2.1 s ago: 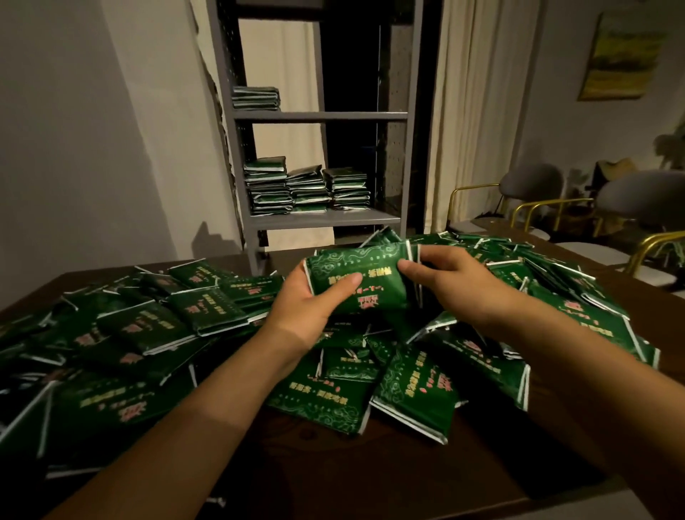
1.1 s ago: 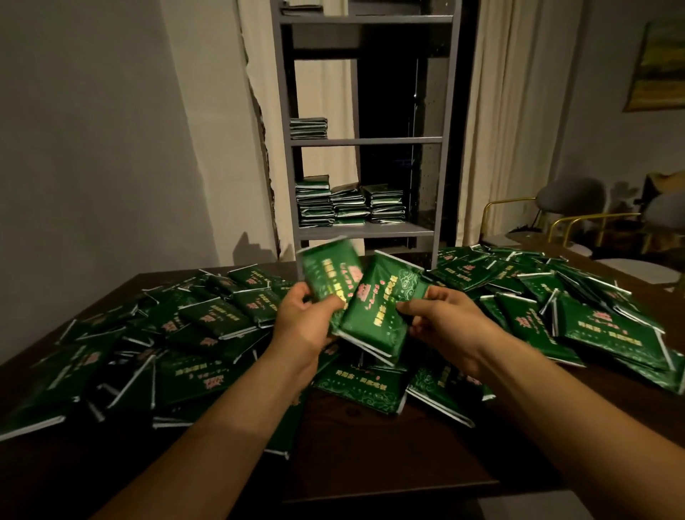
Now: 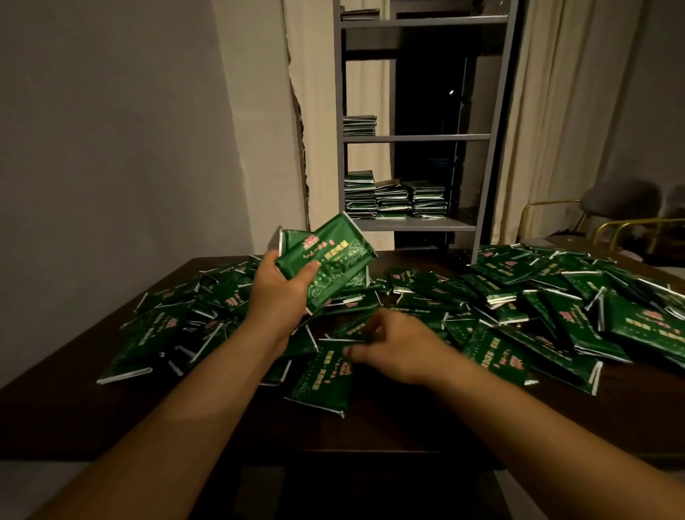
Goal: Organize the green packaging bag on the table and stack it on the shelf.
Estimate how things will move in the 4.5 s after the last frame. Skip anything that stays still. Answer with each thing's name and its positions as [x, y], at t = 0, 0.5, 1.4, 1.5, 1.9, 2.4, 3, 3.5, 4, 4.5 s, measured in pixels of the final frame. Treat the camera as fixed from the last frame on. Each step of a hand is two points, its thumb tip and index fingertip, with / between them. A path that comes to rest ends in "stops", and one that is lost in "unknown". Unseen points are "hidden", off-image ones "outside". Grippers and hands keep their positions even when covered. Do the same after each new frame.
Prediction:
bunch of green packaging bags: [325, 258] [276, 276] [333, 261] [350, 262] [382, 269] [382, 268] [395, 267] [390, 266] [382, 285] [383, 288]
left hand: [315, 259]/[307, 250] [265, 279]/[255, 269] [323, 263]/[313, 252] [340, 264]/[335, 255] [376, 261]/[365, 255] [361, 265]/[349, 257] [368, 277]/[366, 258] [367, 271]/[359, 258] [363, 286]/[353, 263] [366, 299]/[361, 270]
right hand: [342, 348]/[366, 334] [280, 344]/[315, 339] [410, 276]/[406, 261] [407, 274]/[402, 259] [393, 260]/[414, 236] [402, 288]/[419, 230] [418, 284]/[420, 263] [419, 274]/[416, 263] [396, 297]/[397, 274] [399, 293]/[397, 265]

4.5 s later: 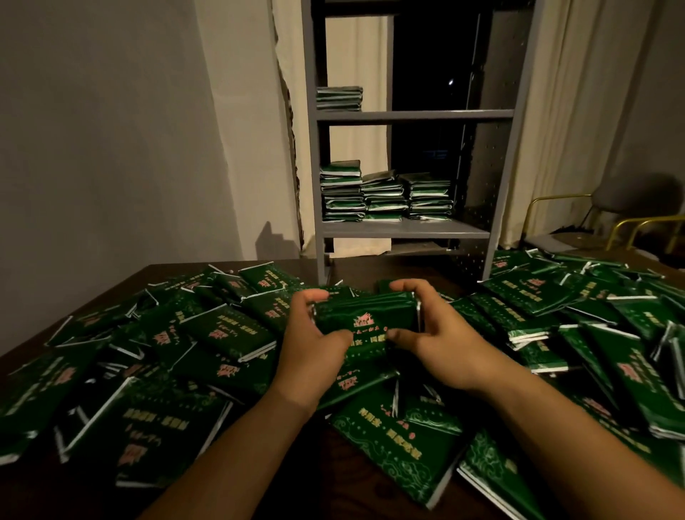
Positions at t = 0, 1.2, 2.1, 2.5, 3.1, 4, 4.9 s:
bunch of green packaging bags: [366, 325] [423, 175] [386, 165] stops
left hand: [343, 337]/[337, 295] [409, 220]/[394, 215] [396, 200]/[392, 200] [394, 198]/[391, 182] [387, 193]/[383, 186] [390, 240]/[397, 241] [363, 305]/[365, 301]
right hand: [390, 329]/[386, 290] [461, 201]/[453, 161] [408, 194]/[397, 163] [403, 184]/[411, 175] [398, 175]/[402, 177] [455, 235]/[460, 250] [432, 316]/[420, 304]

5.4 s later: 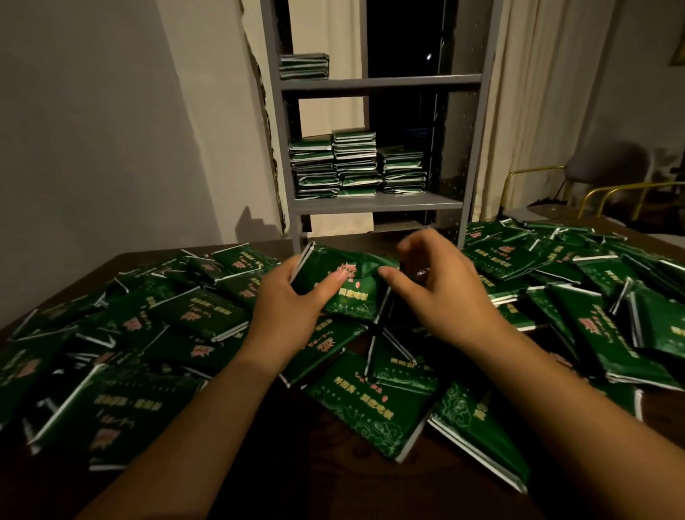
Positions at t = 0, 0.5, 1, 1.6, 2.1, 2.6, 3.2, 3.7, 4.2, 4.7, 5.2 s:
bunch of green packaging bags: [345, 283] [323, 274] [319, 273] [311, 270] [348, 253] [393, 242] [368, 257] [354, 273] [373, 318] [375, 292] [408, 207]
left hand: [343, 269]/[337, 266] [325, 263]/[305, 266] [314, 259]/[301, 259] [303, 256]/[297, 253] [297, 252]/[282, 247] [319, 255]/[284, 252] [345, 276]/[339, 260] [344, 294]/[330, 275] [350, 332]/[364, 284] [358, 315]/[364, 278] [377, 257]/[382, 210]
right hand: [380, 269]/[392, 253] [324, 427]/[363, 374] [344, 376]/[349, 381] [359, 326]/[349, 311] [441, 240]/[434, 220] [466, 223]/[443, 222] [424, 288]/[426, 283] [409, 263]/[409, 219] [400, 334]/[379, 271] [398, 306]/[394, 273] [441, 228]/[437, 189]

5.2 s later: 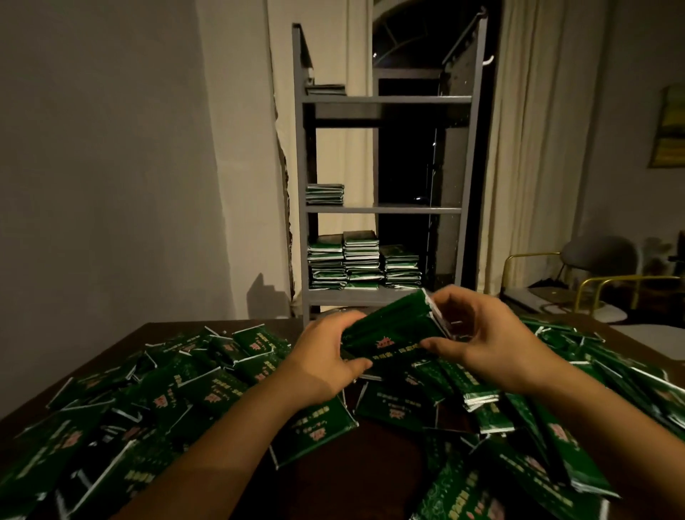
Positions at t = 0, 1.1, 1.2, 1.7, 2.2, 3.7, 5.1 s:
bunch of green packaging bags: [394, 330] [408, 249] [407, 248] [398, 248] stops
left hand: [373, 359]/[378, 319] [406, 293]/[401, 287] [405, 292]/[400, 286] [404, 274]/[401, 276] [402, 277]/[409, 263] [397, 287]/[401, 287] [374, 401]/[384, 405]
right hand: [421, 343]/[418, 313] [427, 275]/[423, 251] [427, 272]/[420, 251] [413, 274]/[408, 248] [410, 272]/[410, 264] [406, 284]/[402, 281] [395, 479]/[409, 396]

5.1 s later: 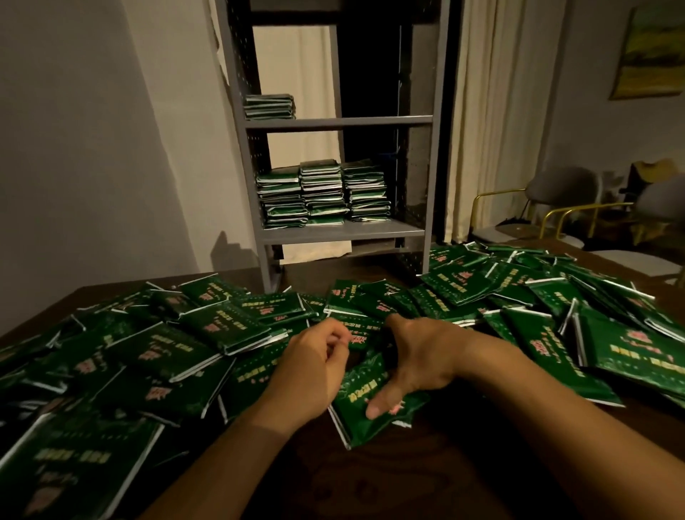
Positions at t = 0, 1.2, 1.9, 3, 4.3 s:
bunch of green packaging bags: [371, 395] [351, 314] [291, 290] [343, 310] [362, 322]
left hand: [345, 338]/[355, 341] [320, 299]/[322, 294] [287, 289]/[279, 282] [308, 293]/[315, 293] [355, 338]/[337, 304]
right hand: [370, 415]/[383, 330] [393, 289]/[382, 285] [373, 324]/[381, 286] [378, 288]/[367, 280] [379, 347]/[368, 288]

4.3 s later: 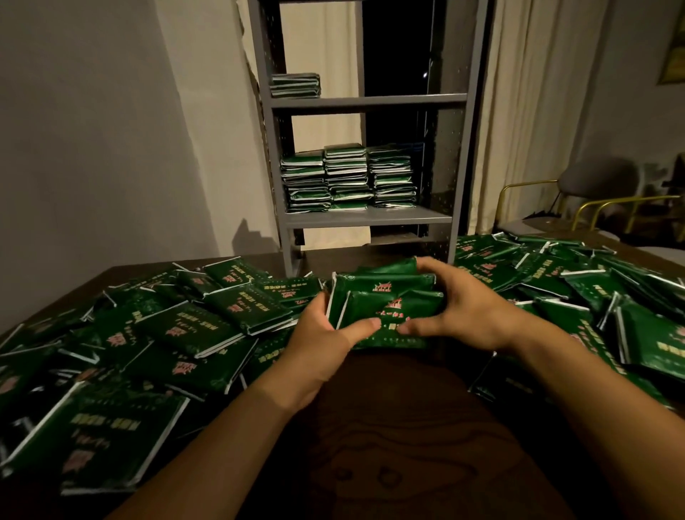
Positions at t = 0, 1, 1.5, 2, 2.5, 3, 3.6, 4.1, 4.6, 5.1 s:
bunch of green packaging bags: [385, 308] [375, 282] [335, 213] [328, 202] [322, 202] stops
bunch of green packaging bags: hidden hidden hidden hidden hidden hidden hidden hidden [322, 317] [353, 351]
left hand: [378, 324]/[359, 290] [351, 300]/[350, 259] [316, 222]/[291, 201] [318, 240]/[320, 206] [304, 232]/[316, 207] [299, 235]/[306, 214] [289, 254]/[296, 243] [264, 290]/[292, 274] [283, 316]/[303, 289] [352, 300]/[333, 277]
right hand: [402, 334]/[392, 274] [403, 290]/[398, 258] [362, 219]/[364, 224] [343, 198]/[358, 207] [345, 219]/[354, 211] [348, 215]/[351, 215] [350, 242]/[353, 243] [327, 300]/[328, 301] [309, 331]/[325, 322] [365, 323]/[372, 314]

